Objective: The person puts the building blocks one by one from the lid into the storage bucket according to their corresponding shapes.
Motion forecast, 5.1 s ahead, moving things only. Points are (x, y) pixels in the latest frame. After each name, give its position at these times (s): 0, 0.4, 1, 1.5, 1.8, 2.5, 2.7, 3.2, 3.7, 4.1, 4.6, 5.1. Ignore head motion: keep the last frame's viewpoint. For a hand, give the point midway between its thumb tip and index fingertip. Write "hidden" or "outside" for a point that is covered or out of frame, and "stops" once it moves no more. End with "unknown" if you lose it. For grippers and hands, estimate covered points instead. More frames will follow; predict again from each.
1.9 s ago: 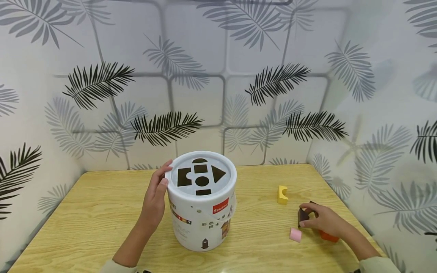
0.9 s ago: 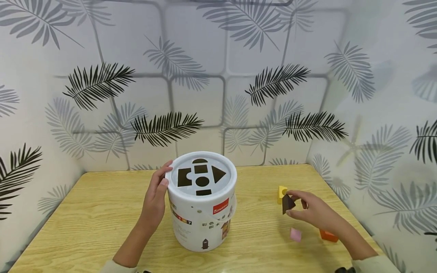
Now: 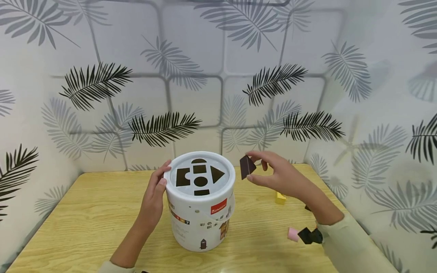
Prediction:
dark brown triangular block: (247, 167) (223, 163) (217, 170) (217, 174) hidden hidden hidden hidden hidden hidden hidden hidden
yellow arch block: (281, 197) (281, 197) (281, 197) (281, 197) (281, 197) (281, 197) (281, 197) (281, 197) (280, 194) (281, 194) (279, 192) (267, 181)
right hand: (246, 164) (223, 162) (216, 168) (215, 169) (217, 168) (257, 170) (266, 174) (274, 180) (276, 185) (276, 188) (274, 185) (264, 176)

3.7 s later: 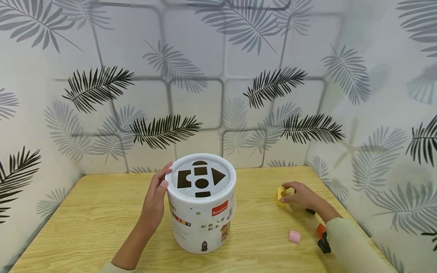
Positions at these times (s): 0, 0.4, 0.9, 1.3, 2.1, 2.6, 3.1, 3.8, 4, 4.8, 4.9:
yellow arch block: (281, 196) (282, 196) (280, 194) (268, 182) (229, 169) (200, 172) (185, 173) (181, 177) (181, 178) hidden hidden
right hand: (276, 188) (276, 190) (275, 188) (265, 178) (232, 164) (206, 166) (192, 167) (190, 171) (190, 174) (197, 170) (201, 169)

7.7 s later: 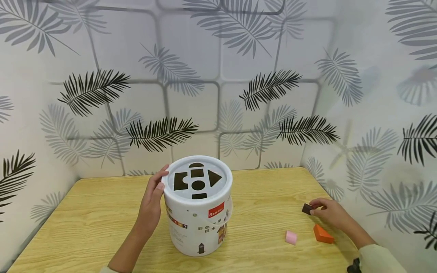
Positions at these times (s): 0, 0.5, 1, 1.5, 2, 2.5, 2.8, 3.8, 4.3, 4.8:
dark brown rectangular block: (307, 209) (306, 207) (286, 194) (261, 182) (229, 176) (204, 186) (197, 190) hidden hidden hidden
right hand: (303, 202) (301, 199) (283, 186) (263, 176) (236, 172) (212, 180) (206, 184) (210, 188) (232, 182) (263, 193)

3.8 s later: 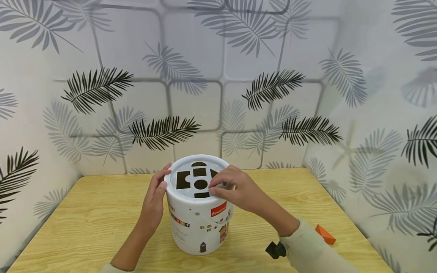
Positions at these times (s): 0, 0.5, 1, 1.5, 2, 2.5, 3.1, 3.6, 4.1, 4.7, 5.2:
pink half-cylinder block: (292, 237) (292, 237) (292, 237) (292, 237) (292, 238) (292, 237) (288, 231) (286, 228) (281, 222) (274, 225) (273, 229)
right hand: (213, 187) (234, 182) (265, 193) (282, 217) (283, 226) (282, 229) (280, 223) (278, 220) (274, 213) (268, 217) (266, 220)

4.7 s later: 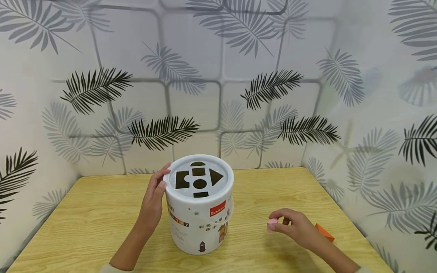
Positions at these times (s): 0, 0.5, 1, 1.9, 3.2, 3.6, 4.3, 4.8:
pink half-cylinder block: (272, 224) (272, 228) (271, 238) (275, 240) (274, 230) (266, 204) (239, 167) (208, 160)
right hand: (267, 216) (265, 220) (265, 228) (270, 231) (270, 218) (263, 197) (238, 165) (209, 157)

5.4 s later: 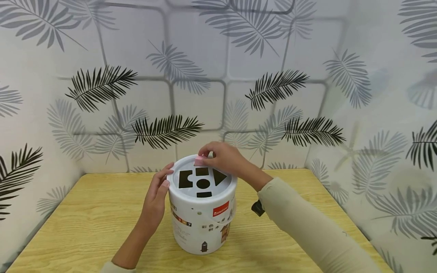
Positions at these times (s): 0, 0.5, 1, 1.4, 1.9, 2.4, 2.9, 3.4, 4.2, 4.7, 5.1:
orange triangular block: (326, 238) (326, 238) (326, 238) (326, 238) (326, 238) (326, 238) (326, 237) (323, 236) (320, 235) (314, 231) (306, 224)
right hand: (202, 157) (205, 157) (225, 160) (257, 175) (294, 194) (313, 215) (317, 225) (313, 228) (308, 224) (305, 223) (296, 216)

